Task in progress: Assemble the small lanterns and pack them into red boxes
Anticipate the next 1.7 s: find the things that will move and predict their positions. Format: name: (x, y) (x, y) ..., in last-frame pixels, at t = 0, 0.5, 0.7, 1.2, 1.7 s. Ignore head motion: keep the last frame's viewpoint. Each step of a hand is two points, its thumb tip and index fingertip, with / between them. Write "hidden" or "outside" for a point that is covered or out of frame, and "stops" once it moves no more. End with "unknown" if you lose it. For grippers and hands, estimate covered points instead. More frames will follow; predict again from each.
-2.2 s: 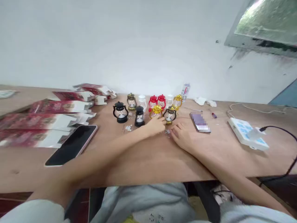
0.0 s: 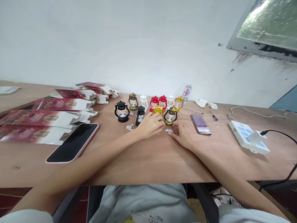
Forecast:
black mini lantern: (122, 112) (122, 112) (121, 112) (144, 135) (155, 138)
left hand: (164, 127)/(163, 126) (127, 113)/(116, 102) (126, 111)/(120, 106) (149, 121)/(151, 127) (136, 122)/(135, 124)
right hand: (170, 133)/(173, 127) (164, 136)/(163, 128) (152, 140)/(148, 133) (144, 150)/(153, 129) (152, 140)/(153, 129)

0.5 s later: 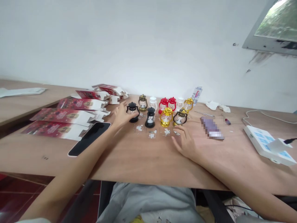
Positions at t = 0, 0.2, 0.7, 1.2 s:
black mini lantern: (133, 112) (132, 112) (155, 136) (165, 140)
left hand: (137, 114)/(127, 103) (136, 112)/(131, 107) (160, 122)/(161, 128) (146, 122)/(145, 125)
right hand: (174, 138)/(173, 130) (162, 141)/(158, 134) (154, 151)/(164, 130) (162, 142)/(164, 131)

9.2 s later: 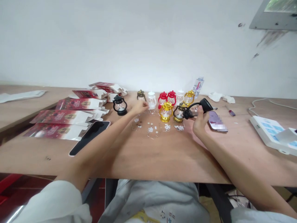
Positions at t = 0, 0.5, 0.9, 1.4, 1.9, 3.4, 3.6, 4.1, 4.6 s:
black mini lantern: (198, 109) (198, 108) (198, 107) (199, 107) (203, 104) (207, 105) (211, 105) (208, 105) (191, 118)
black mini lantern: (120, 105) (120, 105) (120, 105) (120, 105) (120, 105) (120, 105) (120, 105) (123, 101) (151, 110)
left hand: (149, 108)/(149, 108) (154, 110)/(155, 111) (162, 127)/(163, 128) (163, 123)/(165, 122) (168, 112)/(165, 107) (170, 113)/(166, 102) (143, 94)/(135, 81) (127, 96)/(126, 91) (155, 106)/(155, 100)

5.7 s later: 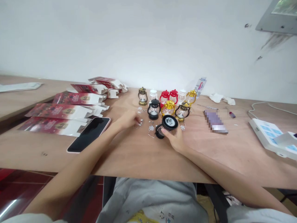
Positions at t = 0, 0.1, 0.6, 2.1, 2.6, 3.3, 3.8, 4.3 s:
silver button battery: (141, 121) (140, 121) (169, 120) (167, 123) hidden hidden hidden hidden
silver button battery: hidden hidden hidden hidden hidden (141, 122) (149, 110) (168, 121)
left hand: (138, 123)/(140, 125) (137, 122)/(139, 124) (168, 115)/(169, 117) (168, 123)/(168, 123) (159, 114)/(160, 112) (138, 122)/(140, 124) (150, 111)/(147, 113) (168, 121)/(167, 119)

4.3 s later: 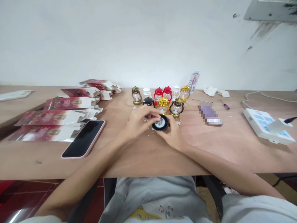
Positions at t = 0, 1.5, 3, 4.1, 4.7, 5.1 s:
small white battery cover: hidden hidden (132, 118) (132, 117) (151, 114) (157, 118)
left hand: (160, 118)/(159, 117) (148, 110)/(147, 111) (162, 126)/(159, 120) (130, 116)/(132, 117) (152, 118)/(146, 116) (158, 118)/(153, 117)

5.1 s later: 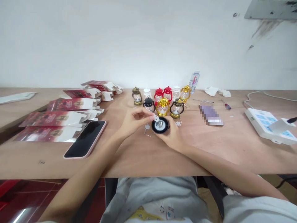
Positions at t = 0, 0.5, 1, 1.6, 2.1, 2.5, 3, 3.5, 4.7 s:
small white battery cover: (157, 119) (154, 120) (153, 118) (159, 125) (160, 126) (160, 126) (160, 128) (160, 126) (162, 124)
left hand: (157, 119)/(153, 118) (158, 124)/(153, 119) (154, 122)/(155, 122) (159, 130)/(162, 130) (159, 130)/(162, 130) (158, 129)/(162, 130) (163, 131)/(160, 120) (163, 129)/(159, 120) (138, 119)/(137, 119)

